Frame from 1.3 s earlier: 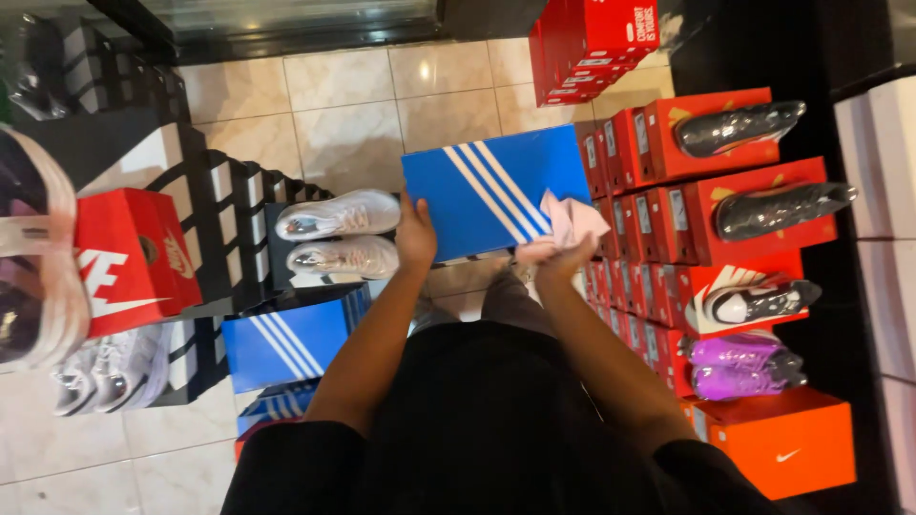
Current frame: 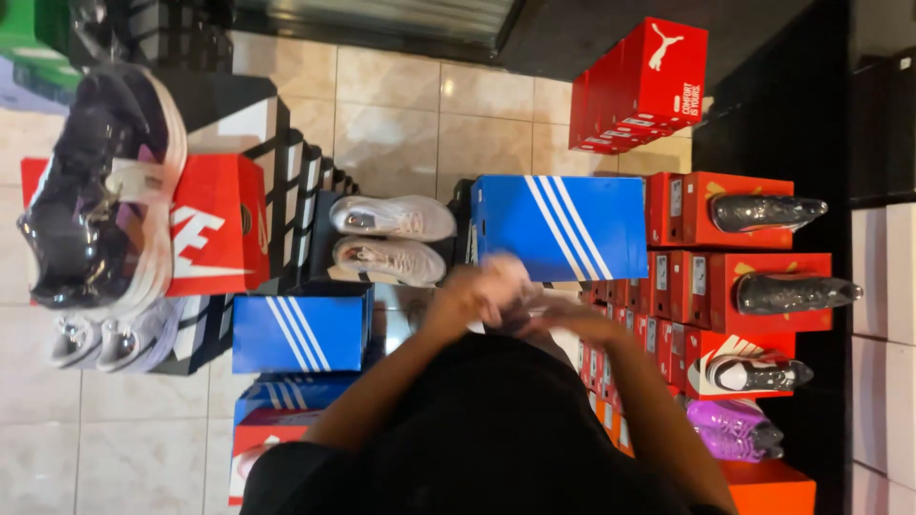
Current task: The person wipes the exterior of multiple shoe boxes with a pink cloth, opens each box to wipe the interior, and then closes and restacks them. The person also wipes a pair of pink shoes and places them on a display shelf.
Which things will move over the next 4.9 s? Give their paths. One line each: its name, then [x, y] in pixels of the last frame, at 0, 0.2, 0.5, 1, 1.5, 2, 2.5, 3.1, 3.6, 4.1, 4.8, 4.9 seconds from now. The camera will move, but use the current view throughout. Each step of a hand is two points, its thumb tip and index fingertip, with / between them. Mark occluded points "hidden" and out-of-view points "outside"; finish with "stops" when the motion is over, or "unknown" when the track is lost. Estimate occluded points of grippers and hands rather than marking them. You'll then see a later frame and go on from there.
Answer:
blue Adidas shoe box with white stripes: [560, 227] [560, 227] [558, 233] [556, 236] [561, 179] [538, 188] [532, 185] [523, 186] [540, 181] [552, 232] [575, 220] [606, 201]
pink cloth: [504, 286] [454, 226] [473, 209] [463, 263] [556, 113] [528, 114] [536, 121] [599, 108] [608, 173] [427, 267] [486, 280] [530, 289]
left hand: [486, 305]/[495, 276] [467, 254]/[452, 231] [477, 215]/[457, 189] [470, 265]/[462, 275] [575, 132]/[557, 103] [548, 130]/[545, 109] [556, 133]/[532, 109] [618, 117]/[603, 89] [609, 183]/[623, 174] [422, 241]/[411, 247] [496, 226]/[490, 244] [529, 228]/[523, 245]
right hand: [544, 295]/[537, 291] [594, 238]/[654, 208] [577, 248]/[631, 216] [606, 245]/[633, 224] [628, 167]/[639, 140] [605, 177]/[615, 143] [599, 176]/[607, 144] [592, 180]/[596, 150] [605, 186]/[613, 155] [630, 217]/[631, 200] [651, 213]/[641, 198] [694, 197]/[665, 172]

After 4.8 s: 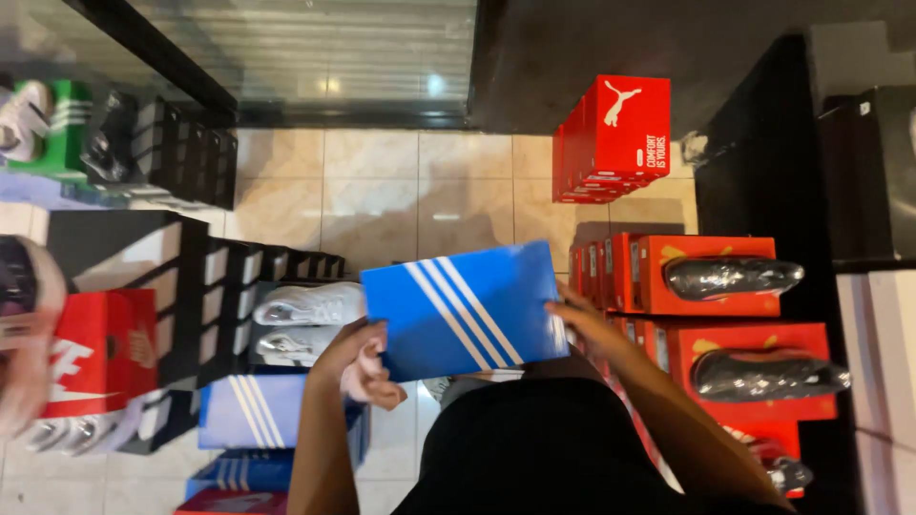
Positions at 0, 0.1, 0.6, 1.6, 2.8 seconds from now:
blue Adidas shoe box with white stripes: [464, 310] [485, 293] [586, 249] [514, 111] outside
pink cloth: [371, 376] [399, 391] [516, 380] [555, 223] [556, 94]
left hand: [382, 320]/[380, 337] [397, 327]/[402, 341] [493, 326]/[499, 325] [511, 181]/[505, 196] [548, 76]/[541, 78]
right hand: [538, 303]/[546, 279] [579, 286]/[567, 253] [683, 199]/[620, 157] [568, 141]/[555, 147] outside

